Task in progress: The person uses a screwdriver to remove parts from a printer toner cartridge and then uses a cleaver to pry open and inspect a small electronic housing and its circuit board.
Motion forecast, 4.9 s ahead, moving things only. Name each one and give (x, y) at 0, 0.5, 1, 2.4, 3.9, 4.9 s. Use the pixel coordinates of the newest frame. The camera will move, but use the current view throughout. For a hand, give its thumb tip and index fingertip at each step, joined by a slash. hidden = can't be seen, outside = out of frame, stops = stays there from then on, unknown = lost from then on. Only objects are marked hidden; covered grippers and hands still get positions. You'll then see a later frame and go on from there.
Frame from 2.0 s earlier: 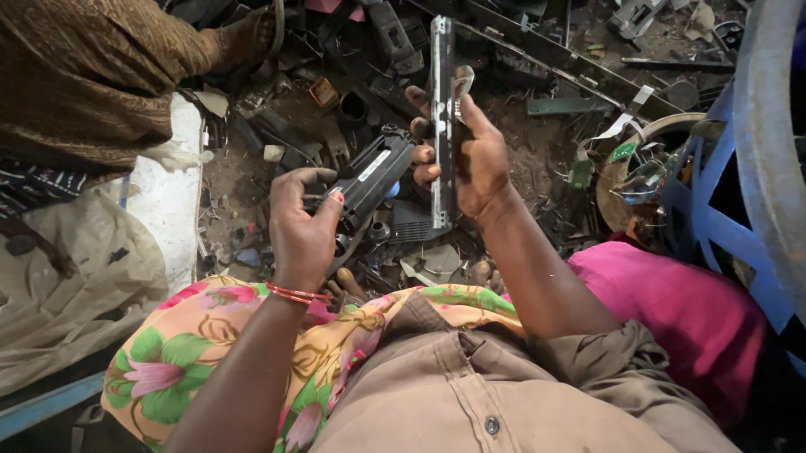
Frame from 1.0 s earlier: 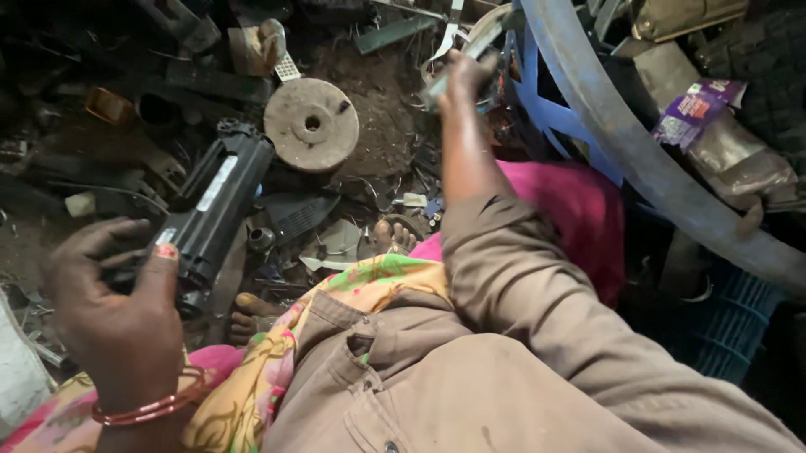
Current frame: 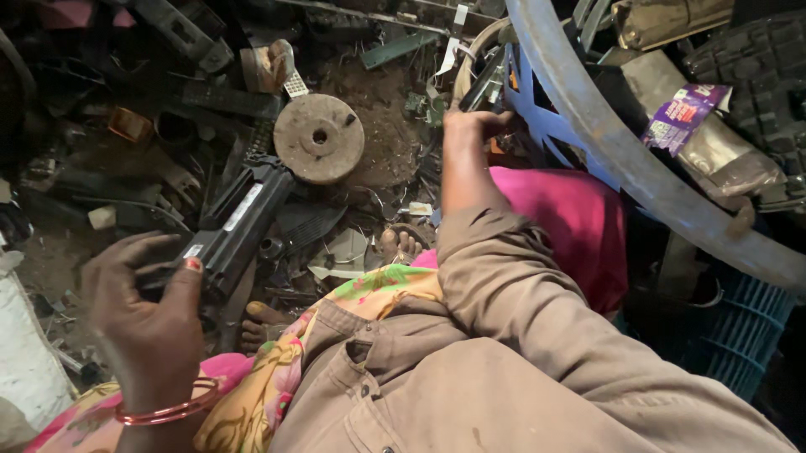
long metal blade strip: (482, 83) (498, 67) stops
black toner cartridge: (237, 226) (208, 241) (193, 217) hidden hidden hidden
long black plastic housing: (229, 98) hidden hidden hidden (203, 147) (262, 111)
left hand: (191, 266)/(168, 245) (188, 255)/(168, 240) (181, 232)/(153, 213) (595, 206)/(651, 107) (211, 157)/(144, 96) (173, 251)/(124, 255)
right hand: (510, 95)/(492, 81) (460, 92)/(410, 79) (449, 30)/(373, 7) (790, 276)/outside (593, 301)/(579, 248) (313, 127)/(291, 82)

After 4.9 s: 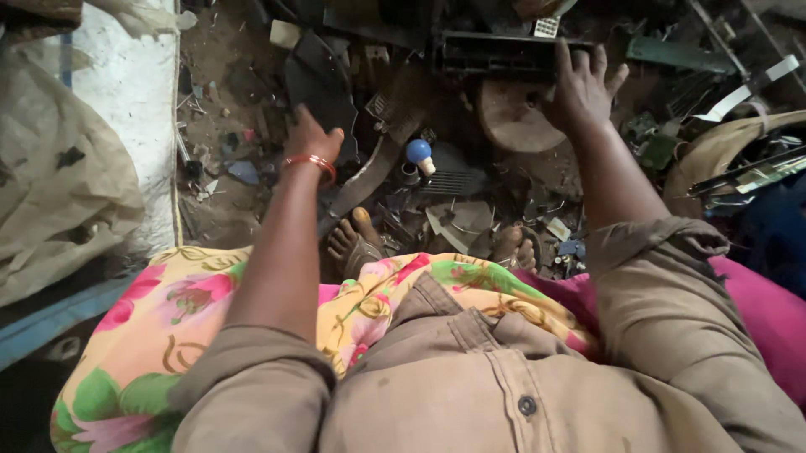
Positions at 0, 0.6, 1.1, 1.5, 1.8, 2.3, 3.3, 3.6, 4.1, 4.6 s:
long black plastic housing: (510, 53) (500, 51) outside outside outside outside outside outside hidden hidden
flat dark plastic sheet: (319, 86) (333, 90) (329, 59) (323, 21) outside hidden hidden hidden hidden hidden
left hand: (339, 130)/(295, 104) (355, 137)/(310, 120) (359, 96)/(362, 97) (355, 51)/(331, 52) (652, 64)/outside outside outside outside unknown
right hand: (542, 102)/(564, 44) (515, 118)/(533, 98) outside outside outside outside outside outside (786, 120)/(734, 99) outside

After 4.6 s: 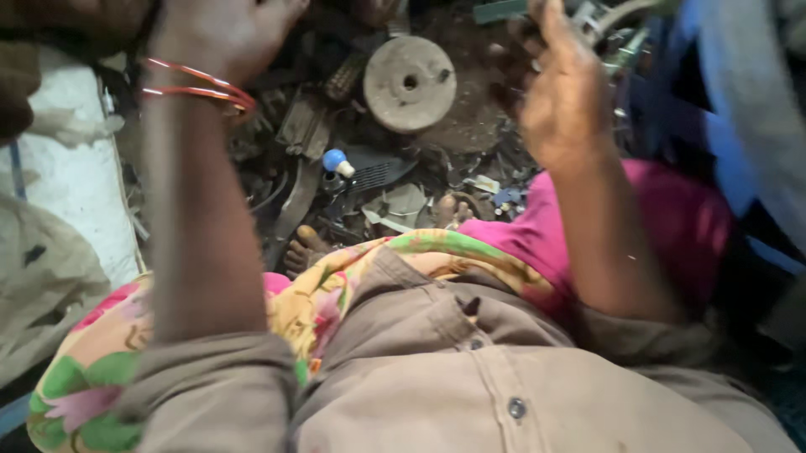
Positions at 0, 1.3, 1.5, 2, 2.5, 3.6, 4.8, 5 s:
dusty slotted plastic casing: (305, 123) (265, 105) (245, 85) (426, 80) (420, 67) (443, 17) (422, 30) (416, 34)
bunch of plastic scraps with remote: (345, 76) (345, 76) (345, 76) (345, 76) (345, 76) (345, 76) (345, 76) (346, 55)
power cord with plug: hidden hidden hidden hidden (358, 145) (350, 127) (350, 110) (348, 113)
right hand: (557, 10)/(525, 19) (433, 55)/(420, 57) (429, 70)/(425, 60) (455, 96)/(456, 76) (452, 59)/(453, 46) (464, 58)/(501, 27) (443, 64)/(455, 41) (439, 66)/(451, 44)

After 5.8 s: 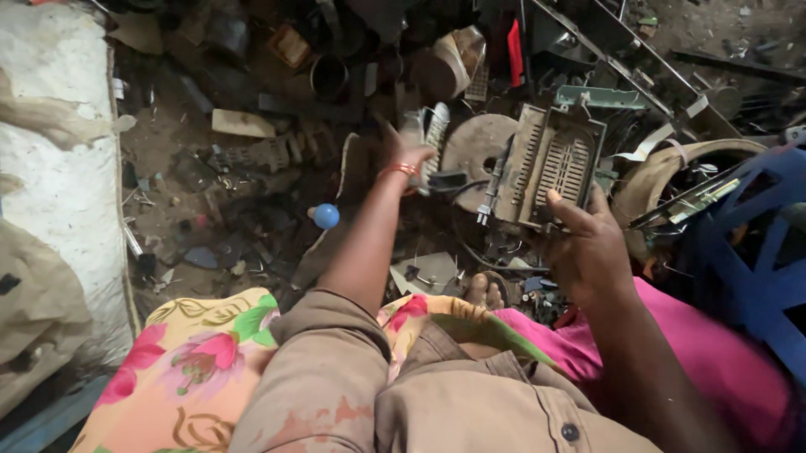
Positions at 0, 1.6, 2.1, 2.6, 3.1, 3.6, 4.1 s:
dusty slotted plastic casing: (549, 167) hidden (742, 79) outside hidden hidden hidden
bunch of plastic scraps with remote: (428, 138) hidden outside hidden hidden hidden hidden
power cord with plug: (461, 242) hidden hidden (378, 225) stops
right hand: (555, 195)/(561, 173) (607, 129)/(585, 104) (731, 127)/(727, 111) outside outside (502, 192)/(513, 171) (485, 147)/(503, 136)

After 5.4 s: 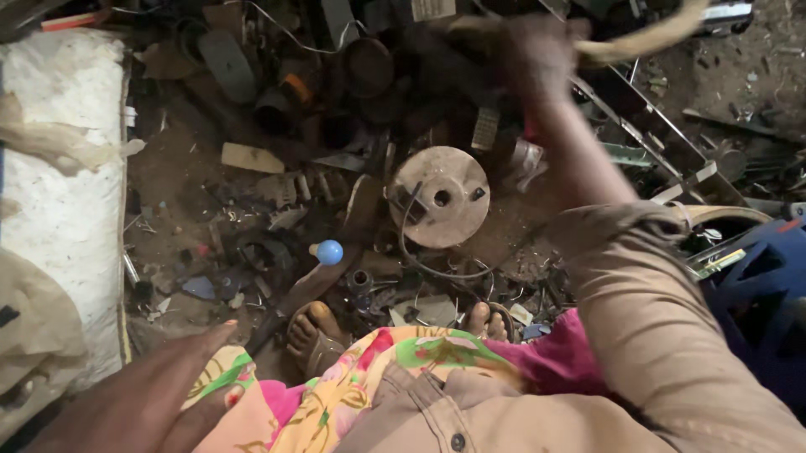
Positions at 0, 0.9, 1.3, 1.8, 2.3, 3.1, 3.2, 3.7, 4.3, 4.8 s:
grey electronic box with label: (435, 15) (435, 15) (435, 15) (382, 55) (366, 219) outside (360, 443) outside outside outside
long curved beige strip: (611, 50) outside stops
left hand: (226, 393)/(219, 328) (223, 386)/(216, 326) (231, 383)/(224, 325) (237, 373)/(228, 314) (311, 285)/(299, 224) (302, 383)/(298, 361) (301, 374)/(295, 354) (345, 443)/(339, 411) (349, 444)/(346, 408) outside/(357, 442)
right hand: (496, 64)/(501, 35) (540, 29)/outside (432, 25)/outside (393, 79)/(407, 63) (401, 210)/(392, 160) (382, 303)/(358, 230) (384, 294)/(362, 223) (419, 324)/(396, 246) (427, 330)/(398, 244) (437, 352)/(381, 257)

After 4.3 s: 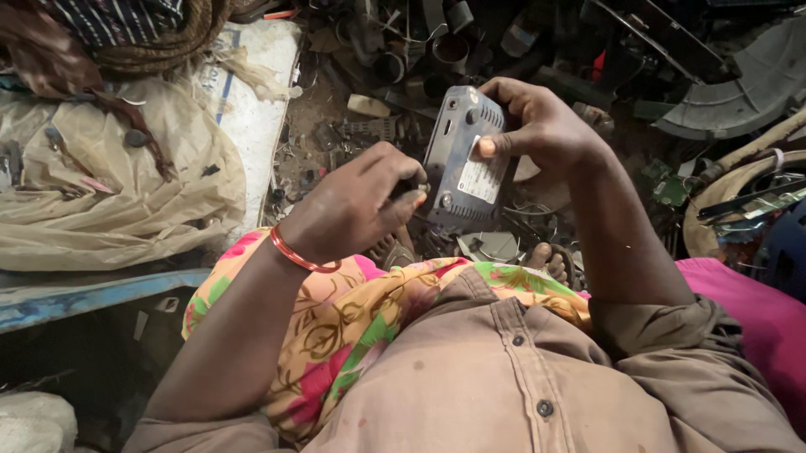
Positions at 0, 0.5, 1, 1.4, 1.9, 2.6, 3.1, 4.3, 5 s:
grey electronic box with label: (466, 160) (468, 166) (457, 137) (437, 117) (436, 93) (431, 116) (521, 76) (539, 119) (548, 111)
left hand: (416, 206)/(418, 176) (425, 209)/(425, 173) (409, 174)/(406, 150) (390, 157)/(387, 105) (360, 151)/(358, 81) (380, 147)/(367, 107) (398, 165)/(384, 110) (397, 169)/(388, 159) (369, 232)/(360, 216)
right hand: (481, 150)/(468, 108) (486, 155)/(454, 111) (487, 130)/(478, 88) (487, 127)/(483, 70) (484, 102)/(472, 65) (463, 130)/(462, 81) (549, 84)/(584, 66) (549, 145)/(560, 118) (546, 138)/(567, 120)

